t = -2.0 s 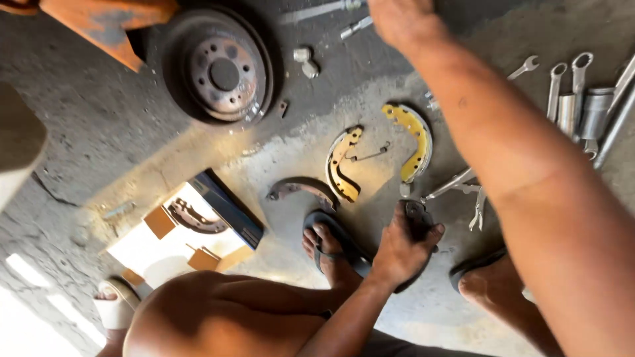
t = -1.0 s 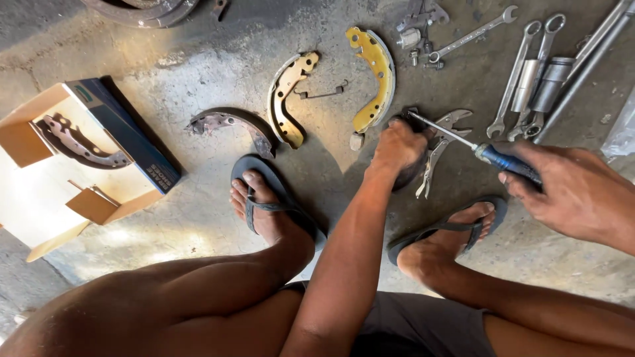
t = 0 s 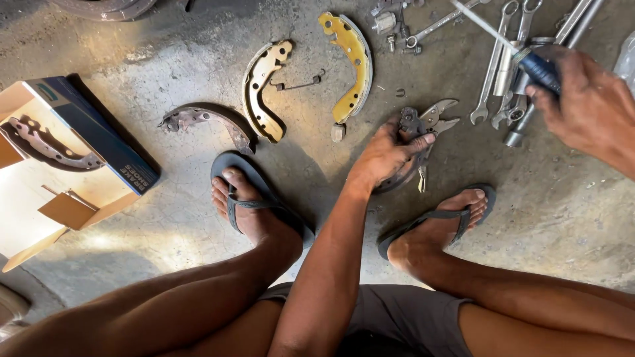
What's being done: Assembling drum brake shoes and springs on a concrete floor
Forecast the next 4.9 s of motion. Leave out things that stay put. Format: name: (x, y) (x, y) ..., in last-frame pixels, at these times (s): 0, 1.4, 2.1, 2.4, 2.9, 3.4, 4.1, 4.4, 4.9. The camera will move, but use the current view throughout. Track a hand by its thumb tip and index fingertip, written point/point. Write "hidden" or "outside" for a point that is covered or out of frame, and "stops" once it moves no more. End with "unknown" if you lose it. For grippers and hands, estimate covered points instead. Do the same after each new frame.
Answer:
blue-handled screwdriver: (518, 54) (483, 120) stops
rusty old brake shoe: (409, 161) (492, 127) (451, 182) (450, 182) (446, 192) stops
gray metal brake lever: (408, 124) (405, 113) (399, 113) (379, 72) (411, 73) (454, 77) (459, 79) (464, 87) (454, 90)
yellow new brake shoe: (254, 91) (254, 91) (254, 91) (254, 91) (254, 91) (264, 68) (301, 59) (334, 77) (382, 84)
left hand: (433, 138)/(418, 132) (414, 129)/(411, 112) (402, 115)/(390, 98) (374, 88)/(371, 62) (413, 77)/(407, 56) (288, 101)/(235, 70) (308, 60)/(307, 44) (347, 73)/(337, 46) (399, 98)/(360, 53)
right hand: (534, 90)/(550, 52) (496, 83)/(505, 81) (445, 149)/(444, 134) (447, 149)/(446, 132) (436, 88)/(432, 70) (464, 83)/(465, 70) (467, 83)/(474, 74) (471, 90)/(473, 80) (462, 93)/(464, 82)

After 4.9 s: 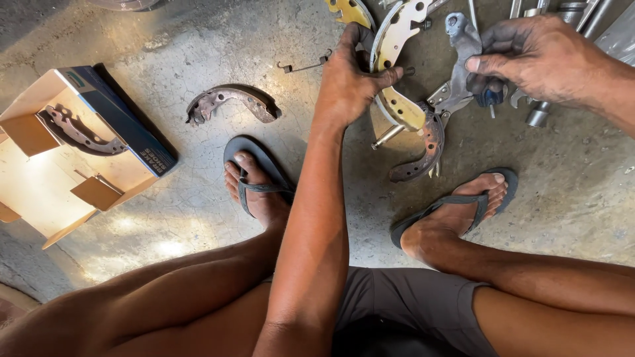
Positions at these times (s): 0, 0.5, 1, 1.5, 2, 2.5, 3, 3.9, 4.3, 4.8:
gray metal brake lever: (462, 64) (462, 61) (455, 63) (451, 65) (451, 63) (446, 68) (420, 76) (420, 82) (414, 75) (426, 78)
yellow new brake shoe: (385, 61) (388, 64) (384, 69) (404, 71) (404, 73) (408, 76) (436, 99) (463, 96) (471, 86) (477, 99)
left hand: (402, 74)/(363, 31) (402, 76)/(376, 42) (398, 81)/(362, 33) (421, 84)/(377, 32) (423, 82)/(391, 30) (429, 84)/(405, 30) (410, 70)/(429, 84) (415, 67)/(437, 77) (411, 40)/(437, 66) (425, 66)/(429, 58)
right hand: (471, 66)/(473, 56) (470, 65)/(469, 63) (464, 67)/(460, 65) (457, 72)/(458, 70) (455, 71)/(461, 70) (450, 76)/(452, 66) (432, 87)/(434, 79) (466, 54)/(467, 37) (476, 51)/(482, 31) (478, 50)/(479, 32)

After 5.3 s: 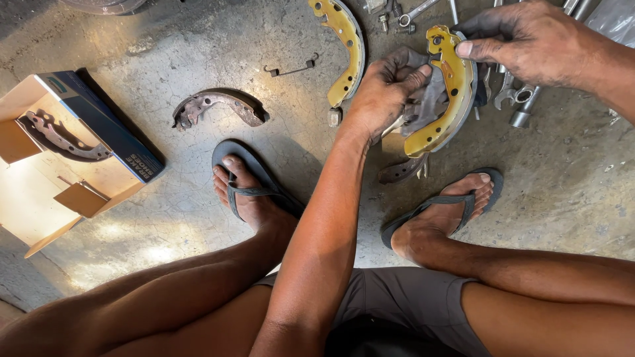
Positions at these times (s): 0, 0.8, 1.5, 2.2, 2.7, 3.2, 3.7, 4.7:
rusty old brake shoe: (407, 168) (407, 168) (407, 168) (421, 145) (449, 156) (426, 136) stops
gray metal brake lever: (429, 99) (447, 94) (420, 106) (361, 75) (366, 79) hidden hidden hidden
yellow new brake shoe: (459, 97) (458, 94) (446, 89) (378, 67) (384, 70) (345, 62) (303, 54) (308, 104)
left hand: (430, 70)/(426, 73) (451, 78)/(446, 74) (438, 71)/(426, 33) (370, 34)/(354, 24) (379, 45)/(366, 30) outside (318, 21)/outside (328, 75)/(351, 58)
right hand: (462, 50)/(464, 37) (480, 53)/(459, 39) (459, 38)/(445, 24) (437, 121)/(426, 100) (454, 132)/(447, 98) (462, 29)/(470, 0) (400, 81)/(407, 64) (345, 27)/(350, 19)

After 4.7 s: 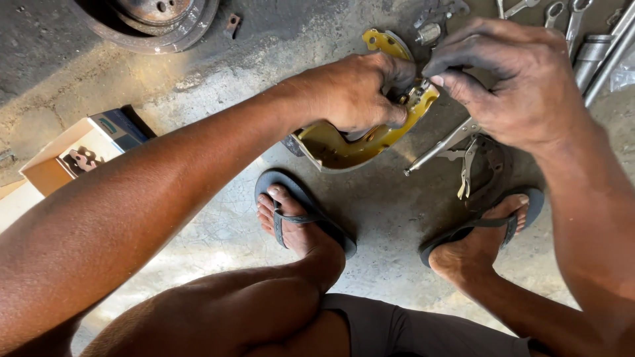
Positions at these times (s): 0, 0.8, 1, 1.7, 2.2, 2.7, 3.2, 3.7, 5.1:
yellow new brake shoe: (375, 142) (382, 127) (386, 124) (399, 119) (376, 72) (402, 65) (390, 76) (408, 72) (392, 74)
silver locking pliers: (456, 141) (456, 141) (456, 141) (456, 141) (456, 141) (440, 162) (614, 73) (602, 19) (441, 136)
left hand: (402, 116)/(419, 96) (411, 104)/(435, 80) (416, 102)/(441, 73) (460, 73)/(430, 81) (430, 16)/(403, 13) outside (450, 11)/(431, 10) (477, 15)/outside (446, 12)/(445, 14)
right hand: (429, 73)/(432, 65) (450, 63)/(451, 64) (451, 56)/(453, 60) (499, 51)/(479, 44) (437, 140)/(484, 154) (411, 184)/(485, 135) (546, 123)/(595, 65) (545, 101)/(616, 67) (442, 157)/(459, 145)

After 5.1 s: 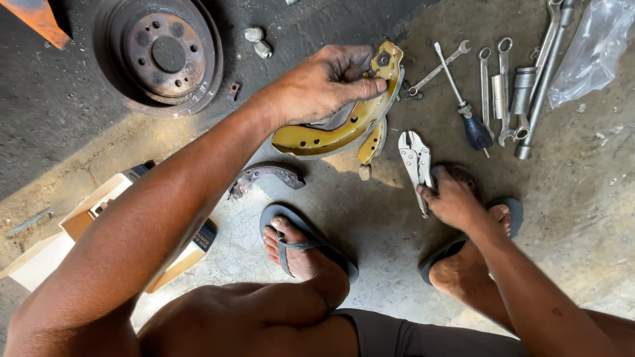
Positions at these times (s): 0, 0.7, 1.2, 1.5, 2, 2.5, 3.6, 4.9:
gray metal brake lever: (332, 121) hidden hidden hidden (387, 146) hidden hidden hidden
yellow new brake shoe: (357, 127) (387, 137) (394, 142) (407, 152) (410, 157) (333, 87) (322, 94) (313, 98)
yellow new brake shoe: (374, 141) (374, 141) (374, 141) (374, 141) (374, 141) (374, 141) (367, 115) (359, 112)
silver locking pliers: (417, 167) (410, 182) stops
left hand: (385, 85)/(387, 84) (411, 105)/(415, 83) (417, 101)/(421, 80) (419, 112)/(429, 76) (442, 126)/(457, 108) (342, 42)/(333, 43) (327, 58)/(312, 48) (313, 51)/(309, 70)
right hand: (422, 185)/(436, 173) (434, 67)/(435, 65) (436, 61)/(448, 52) (426, 53)/(453, 50) (497, 39)/(480, 50) (395, 138)/(398, 140) (378, 144)/(368, 141) (459, 167)/(463, 150)

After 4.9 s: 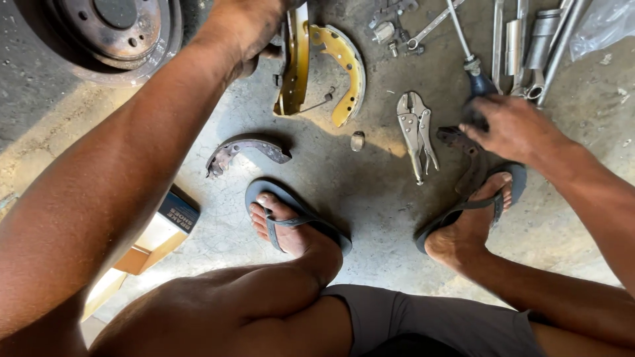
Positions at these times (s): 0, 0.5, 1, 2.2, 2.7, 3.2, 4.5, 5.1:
rusty old brake shoe: (474, 159) (471, 174) (477, 169) stops
gray metal brake lever: hidden hidden (281, 42) hidden hidden (332, 53) (452, 21) (424, 39)
yellow new brake shoe: (296, 55) (293, 52) (291, 50) hidden (289, 62) (352, 35) (478, 19) (448, 33)
yellow new brake shoe: (353, 71) (353, 71) (353, 71) (353, 71) (353, 71) (353, 71) (350, 67) (310, 68)
right hand: (464, 131)/(470, 111) (448, 133)/(452, 111) (267, 172)/(274, 128) (409, 129)/(431, 98) (389, 102)/(401, 89) (347, 47)/(341, 15) (465, 35)/(474, 8) (439, 50)/(437, 25)

